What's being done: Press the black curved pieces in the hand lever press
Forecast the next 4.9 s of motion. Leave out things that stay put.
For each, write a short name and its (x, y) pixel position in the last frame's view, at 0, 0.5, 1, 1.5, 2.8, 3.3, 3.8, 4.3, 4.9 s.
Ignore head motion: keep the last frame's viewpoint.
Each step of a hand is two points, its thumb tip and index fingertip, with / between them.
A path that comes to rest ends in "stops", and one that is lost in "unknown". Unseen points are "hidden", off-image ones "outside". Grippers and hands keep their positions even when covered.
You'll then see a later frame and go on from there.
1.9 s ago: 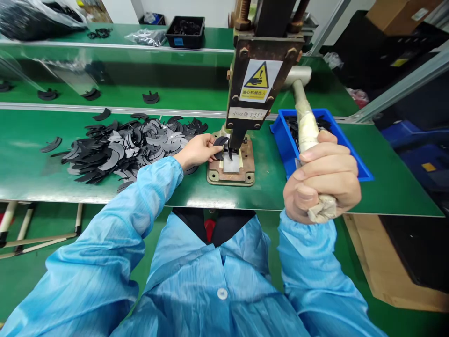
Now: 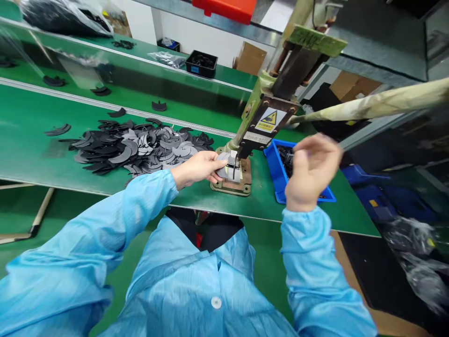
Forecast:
black curved piece with clip: (235, 168) (233, 192) (229, 191) (228, 194) hidden hidden hidden hidden hidden
dark grey curved piece: (223, 164) (219, 189) (219, 185) (223, 192) hidden hidden hidden hidden hidden
left hand: (231, 161)/(222, 167) (231, 188)/(217, 194) (229, 185)/(219, 181) (231, 190)/(216, 189) (152, 176)/(140, 153) (182, 178)/(167, 159) (177, 188)/(170, 166) (178, 189)/(172, 167) (229, 213)/(234, 207)
right hand: (296, 150)/(315, 136) (225, 193)/(226, 190) (229, 195)/(228, 194) (230, 199)/(228, 198) (252, 196)/(249, 192) (256, 197)/(253, 196) (302, 175)/(299, 168) (311, 176)/(309, 172) (238, 212)/(238, 212)

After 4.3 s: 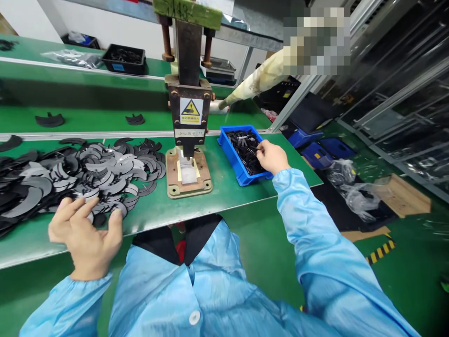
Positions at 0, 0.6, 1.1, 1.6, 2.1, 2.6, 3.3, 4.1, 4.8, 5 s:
tape-wrapped press lever: (270, 73) (270, 73) (270, 73) (258, 76) (234, 137) (237, 136) (238, 135) (238, 136) (236, 139) (235, 140)
small black clip: hidden (189, 212) (190, 214) (184, 163) (186, 163) hidden hidden hidden hidden hidden
black curved piece: hidden hidden hidden hidden hidden hidden (67, 221) (30, 229) (153, 206) (155, 194)
left hand: (122, 214)/(95, 195) (186, 218)/(191, 210) (184, 220)/(188, 213) (177, 164)/(180, 162) (178, 166)/(185, 163) (149, 219)/(151, 210) (93, 218)/(70, 210) (55, 216)/(39, 214) (152, 208)/(155, 197) (152, 197)/(151, 193)
right hand: (258, 152)/(256, 149) (195, 214)/(196, 213) (194, 215)/(193, 213) (298, 44)/(279, 31) (229, 173)/(238, 179) (228, 179)/(236, 179) (228, 178)/(236, 179) (226, 177)/(235, 178) (228, 181)/(233, 179) (228, 181)/(232, 180)

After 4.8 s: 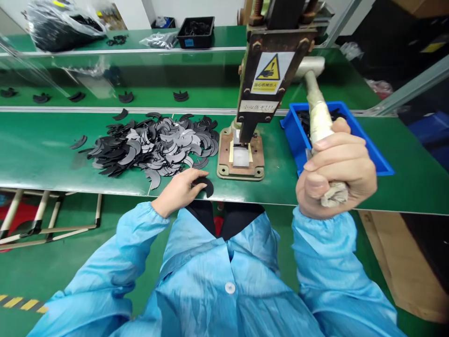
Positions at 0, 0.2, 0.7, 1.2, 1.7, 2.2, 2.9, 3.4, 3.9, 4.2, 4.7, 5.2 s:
tape-wrapped press lever: (321, 122) (322, 122) (322, 122) (324, 124) (323, 120) (320, 122) (320, 119) (321, 121) (321, 120) (321, 120) (321, 119) (411, 29)
black curved piece: (206, 183) (209, 173) (228, 138) (236, 144) (240, 149) (240, 146) (240, 146) (240, 146) (240, 146) (240, 146) (240, 146) (237, 143)
black curved piece: hidden hidden hidden hidden hidden hidden (189, 176) (207, 167) (230, 141) (231, 141) stops
left hand: (204, 184)/(208, 176) (206, 175)/(205, 171) (233, 146)/(224, 146) (242, 146)/(234, 145) (243, 146)/(237, 143) (180, 185)/(170, 179) (196, 182)/(187, 173) (209, 168)/(204, 170) (233, 144)/(228, 146) (235, 144)/(227, 147) (238, 145)/(230, 147) (236, 144)/(231, 147)

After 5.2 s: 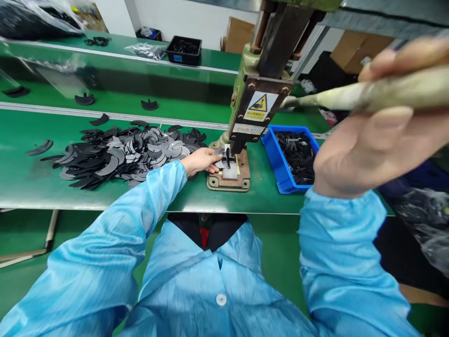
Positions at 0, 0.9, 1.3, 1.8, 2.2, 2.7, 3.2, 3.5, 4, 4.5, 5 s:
tape-wrapped press lever: (351, 97) (389, 73) stops
black curved piece: (228, 157) (228, 197) (226, 195) (230, 194) hidden hidden hidden hidden hidden hidden hidden
black curved piece: (220, 157) (216, 194) (215, 186) (220, 191) (203, 142) hidden hidden hidden hidden hidden hidden
left hand: (225, 157)/(221, 160) (230, 189)/(219, 196) (225, 187)/(213, 182) (230, 195)/(221, 192) (208, 136)/(200, 137) (212, 143)/(208, 147) (211, 185)/(208, 194) (214, 188)/(211, 197) (215, 188)/(210, 197) (210, 187)/(206, 194) (243, 211)/(247, 199)
right hand: (388, 105)/(431, 47) (224, 194)/(225, 192) (228, 197)/(226, 194) (230, 201)/(227, 195) (259, 197)/(256, 190) (273, 197)/(270, 194) (301, 169)/(301, 165) (294, 150)/(300, 144) (291, 150)/(295, 145) (315, 164)/(314, 149) (256, 204)/(264, 187)

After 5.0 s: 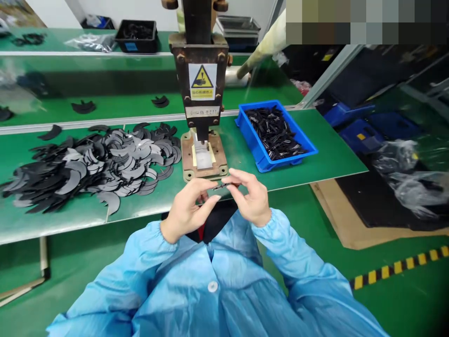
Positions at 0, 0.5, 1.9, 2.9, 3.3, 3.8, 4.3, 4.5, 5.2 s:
tape-wrapped press lever: (275, 39) (275, 39) hidden (253, 118) (254, 118) (254, 118) (253, 117) (250, 115) (249, 117)
small black clip: (220, 184) (200, 156) hidden hidden hidden hidden hidden hidden hidden
black curved piece: hidden hidden (105, 197) (164, 168) (193, 144) (196, 147) (200, 148) stops
black curved piece: hidden hidden hidden hidden hidden hidden hidden (167, 198) (172, 208)
left hand: (217, 197)/(218, 184) (194, 161)/(195, 158) (127, 198)/(109, 199) (159, 166)/(159, 160) (199, 143)/(189, 145) (205, 147)/(196, 144) (200, 159)/(200, 159) (174, 195)/(175, 188) (168, 213)/(174, 203)
right hand: (230, 187)/(231, 168) (251, 155)/(260, 123) unknown

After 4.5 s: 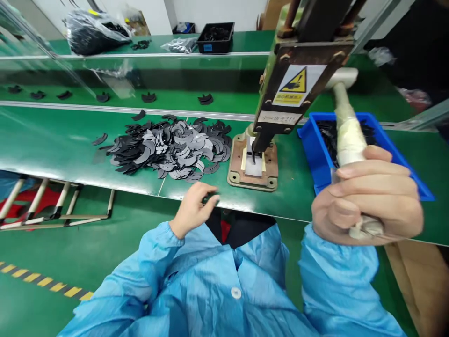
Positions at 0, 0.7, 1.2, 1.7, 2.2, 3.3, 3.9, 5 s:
tape-wrapped press lever: (349, 137) (349, 139) (352, 139) (352, 140) (353, 140) outside stops
black curved piece: (253, 154) (253, 154) (253, 154) (253, 154) (253, 154) (251, 187) (245, 189) hidden
black curved piece: (210, 197) (210, 206) (239, 149) (244, 151) (244, 152) (232, 185) (231, 187) (230, 116)
left hand: (218, 195)/(219, 189) (205, 209)/(213, 203) (243, 150)/(236, 152) (249, 151)/(240, 154) (252, 152)/(240, 154) (244, 184)/(228, 187) (243, 185)/(228, 185) (236, 117)/(229, 119)
right hand: (338, 203)/(339, 204) (334, 203)/(340, 204) (341, 204)/(339, 205) (345, 204)/(339, 206) (344, 203)/(341, 206) (239, 190)/(243, 183) (244, 196)/(243, 191) (285, 190)/(283, 184)

